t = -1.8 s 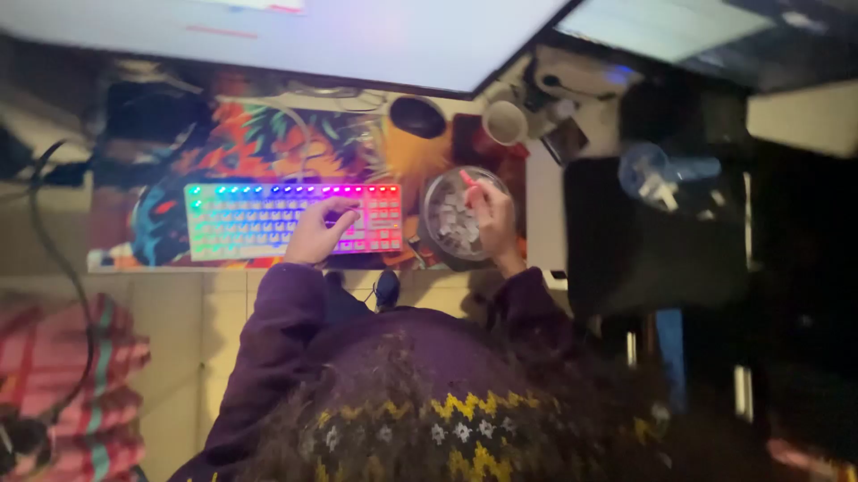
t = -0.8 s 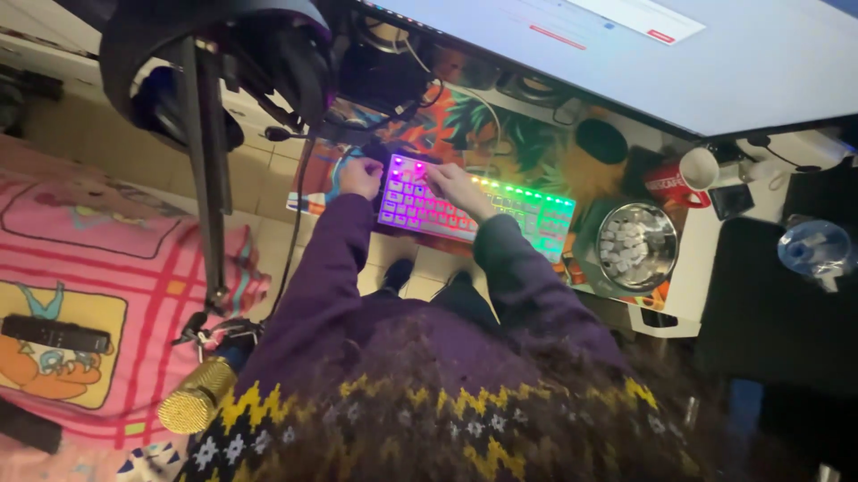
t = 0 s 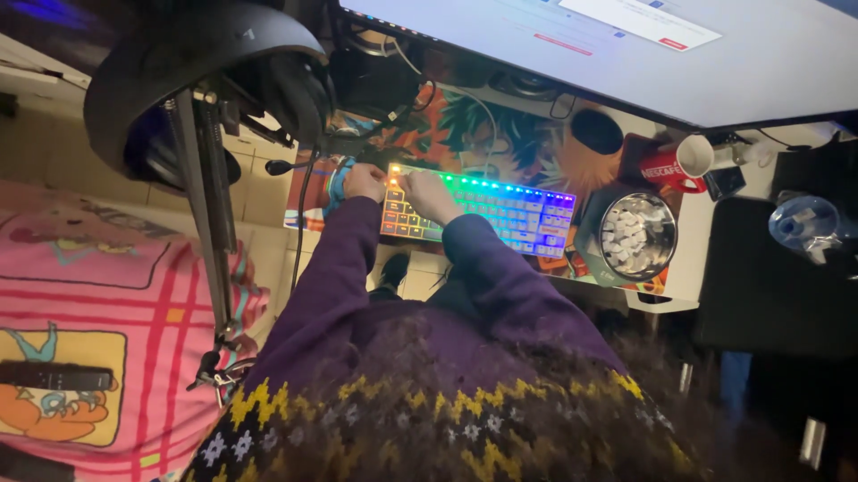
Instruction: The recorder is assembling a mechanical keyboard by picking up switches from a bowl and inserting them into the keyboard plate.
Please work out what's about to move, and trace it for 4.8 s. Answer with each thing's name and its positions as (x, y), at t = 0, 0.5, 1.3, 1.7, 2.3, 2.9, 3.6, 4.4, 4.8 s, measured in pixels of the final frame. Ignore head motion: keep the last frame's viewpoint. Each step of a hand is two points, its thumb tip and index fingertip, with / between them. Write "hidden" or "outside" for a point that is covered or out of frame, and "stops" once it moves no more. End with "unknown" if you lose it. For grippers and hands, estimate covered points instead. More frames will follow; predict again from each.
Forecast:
red keycap puller: hidden hidden (461, 174) (495, 192) (525, 162) (587, 173) (740, 227) (621, 198) (538, 188)
white keycap: hidden hidden (453, 175) (435, 159) (484, 179) (547, 183) (715, 230) hidden hidden
left hand: (389, 178)/(384, 177) (389, 178)/(384, 176) (451, 178)/(454, 165) (441, 162)/(442, 153) (483, 189)/(485, 172) (537, 192)/(542, 172) (650, 224)/(649, 208) (557, 219)/(553, 212) (481, 190)/(478, 182)
right hand: (398, 181)/(401, 186) (400, 185)/(406, 193) (470, 160)/(477, 188) (496, 185)/(493, 213) (494, 192)/(502, 174) (555, 192)/(563, 180) (711, 238)/(726, 231) (620, 203)/(613, 209) (545, 190)/(543, 200)

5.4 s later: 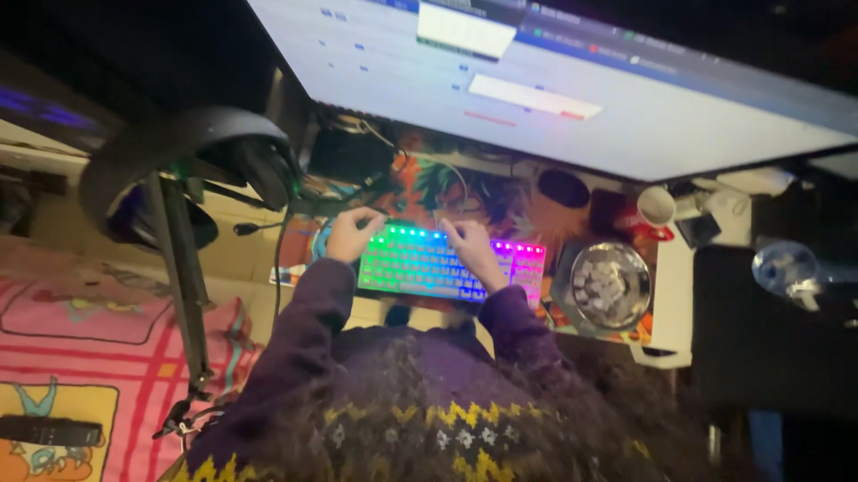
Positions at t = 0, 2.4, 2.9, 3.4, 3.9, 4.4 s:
white keyboard USB cable: (448, 166) outside outside outside outside (376, 102)
right hand: (444, 222)/(449, 238) outside outside outside outside unknown

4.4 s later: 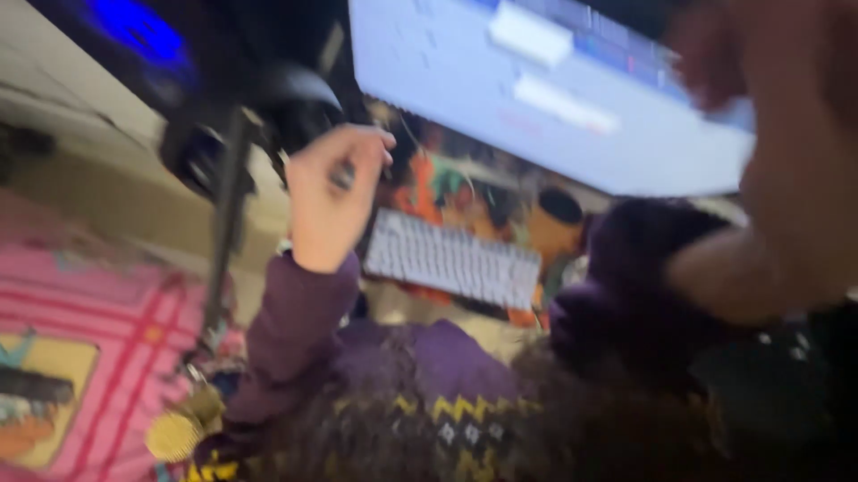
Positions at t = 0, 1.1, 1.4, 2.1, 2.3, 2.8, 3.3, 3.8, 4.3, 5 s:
red keycap puller: hidden (381, 194) (375, 199) (377, 217) (381, 195) (424, 186) (456, 216) (495, 238) (626, 311) (699, 319)
white keycap: hidden hidden hidden hidden hidden (416, 188) (449, 214) (469, 217) (590, 308) hidden
left hand: (375, 143)/(383, 144) (348, 207)/(346, 203) (351, 208)/(349, 204) (357, 217)/(353, 215) (355, 212)/(352, 210) (423, 195)/(429, 184) (452, 221)/(459, 210) (472, 229)/(479, 218) (579, 313)/(589, 299) (620, 289)/(623, 274)

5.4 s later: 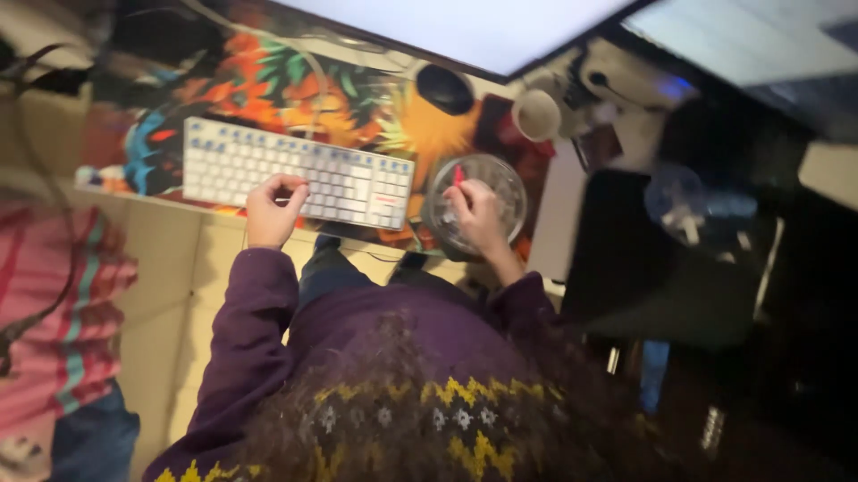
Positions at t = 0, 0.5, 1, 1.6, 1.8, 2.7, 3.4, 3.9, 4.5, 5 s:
red keycap puller: (457, 177) (379, 178) (268, 160) (253, 165) (246, 165) (259, 145) (358, 171) (477, 222) (570, 218) (552, 190)
white keycap: hidden hidden hidden hidden hidden (251, 146) (317, 170) (444, 224) (548, 225) hidden
left hand: (305, 187)/(304, 184) (200, 189)/(205, 192) (236, 166)/(218, 152) (234, 155)/(229, 148) (235, 157)/(227, 147) (234, 144)/(233, 126) (315, 180)/(316, 157) (441, 231)/(448, 214) (519, 216)/(524, 192) (485, 195)/(482, 174)
right hand: (454, 189)/(451, 194) (383, 177)/(384, 192) (267, 154)/(271, 171) (246, 158)/(263, 170) (238, 161)/(256, 173) (274, 128)/(283, 159) (345, 184)/(341, 187) (445, 236)/(456, 223) (547, 235)/(560, 225) (534, 212)/(539, 195)

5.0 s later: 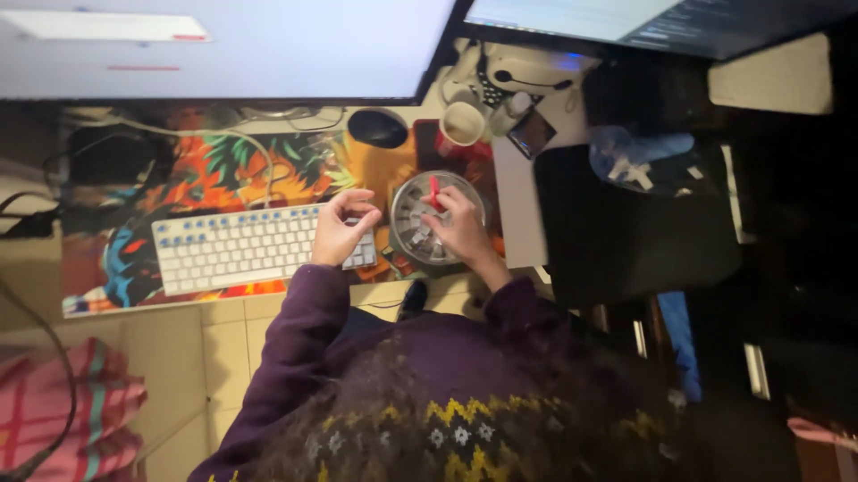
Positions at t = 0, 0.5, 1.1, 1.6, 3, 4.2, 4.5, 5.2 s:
red keycap puller: (434, 193) (345, 200) (337, 227) (392, 239) (187, 254) (202, 237) (248, 224) (445, 240)
white mechanical keyboard: (263, 246) (263, 246) (263, 246) (291, 247) (251, 270) stops
white keycap: hidden hidden hidden hidden hidden (203, 238) (227, 235) (422, 248)
left hand: (379, 215)/(371, 196) (291, 228)/(283, 211) (207, 244)/(198, 233) (188, 260)/(177, 259) (199, 267)/(185, 244) (215, 231)/(220, 221) (231, 239)/(229, 223) (368, 246)/(370, 222)
right hand: (424, 218)/(424, 201) (338, 217)/(334, 210) (324, 246)/(331, 235) (370, 247)/(389, 242) (179, 251)/(192, 252) (206, 223)/(229, 250) (251, 234)/(258, 255) (421, 259)/(432, 249)

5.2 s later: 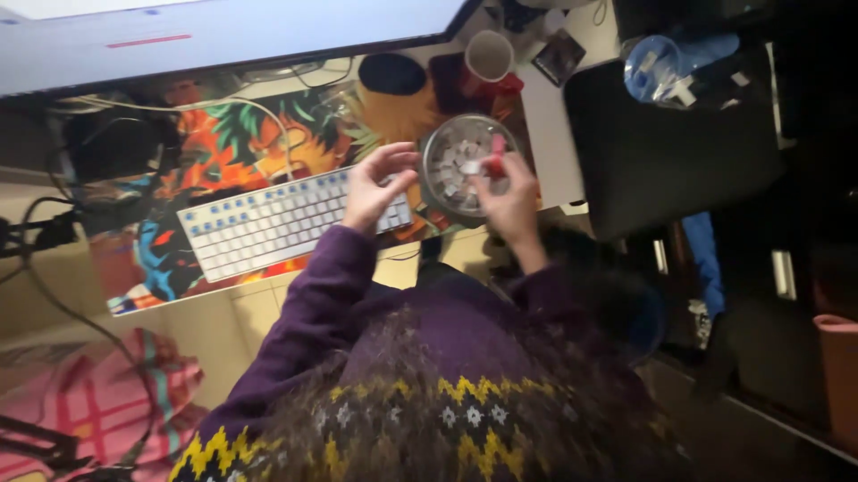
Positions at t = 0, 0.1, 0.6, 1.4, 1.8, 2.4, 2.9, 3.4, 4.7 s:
red keycap puller: (496, 154) (528, 148) (522, 132) (380, 194) (330, 215) (281, 211) (279, 223) (275, 229) (286, 210)
white keycap: (472, 167) (502, 163) hidden hidden hidden hidden hidden hidden hidden
left hand: (413, 176)/(411, 150) (406, 170)/(402, 148) (343, 184)/(341, 177) (215, 249)/(220, 244) (210, 266)/(211, 263) (239, 252)/(226, 243) (252, 247)/(222, 225) (278, 246)/(258, 214) (300, 213)/(294, 201)
right hand: (472, 179)/(483, 166) (500, 174)/(512, 163) (508, 148)/(519, 129) (383, 198)/(392, 206) (328, 211)/(341, 224) (274, 207)/(285, 214) (270, 221)/(281, 226) (267, 227)/(281, 231) (291, 202)/(305, 219)

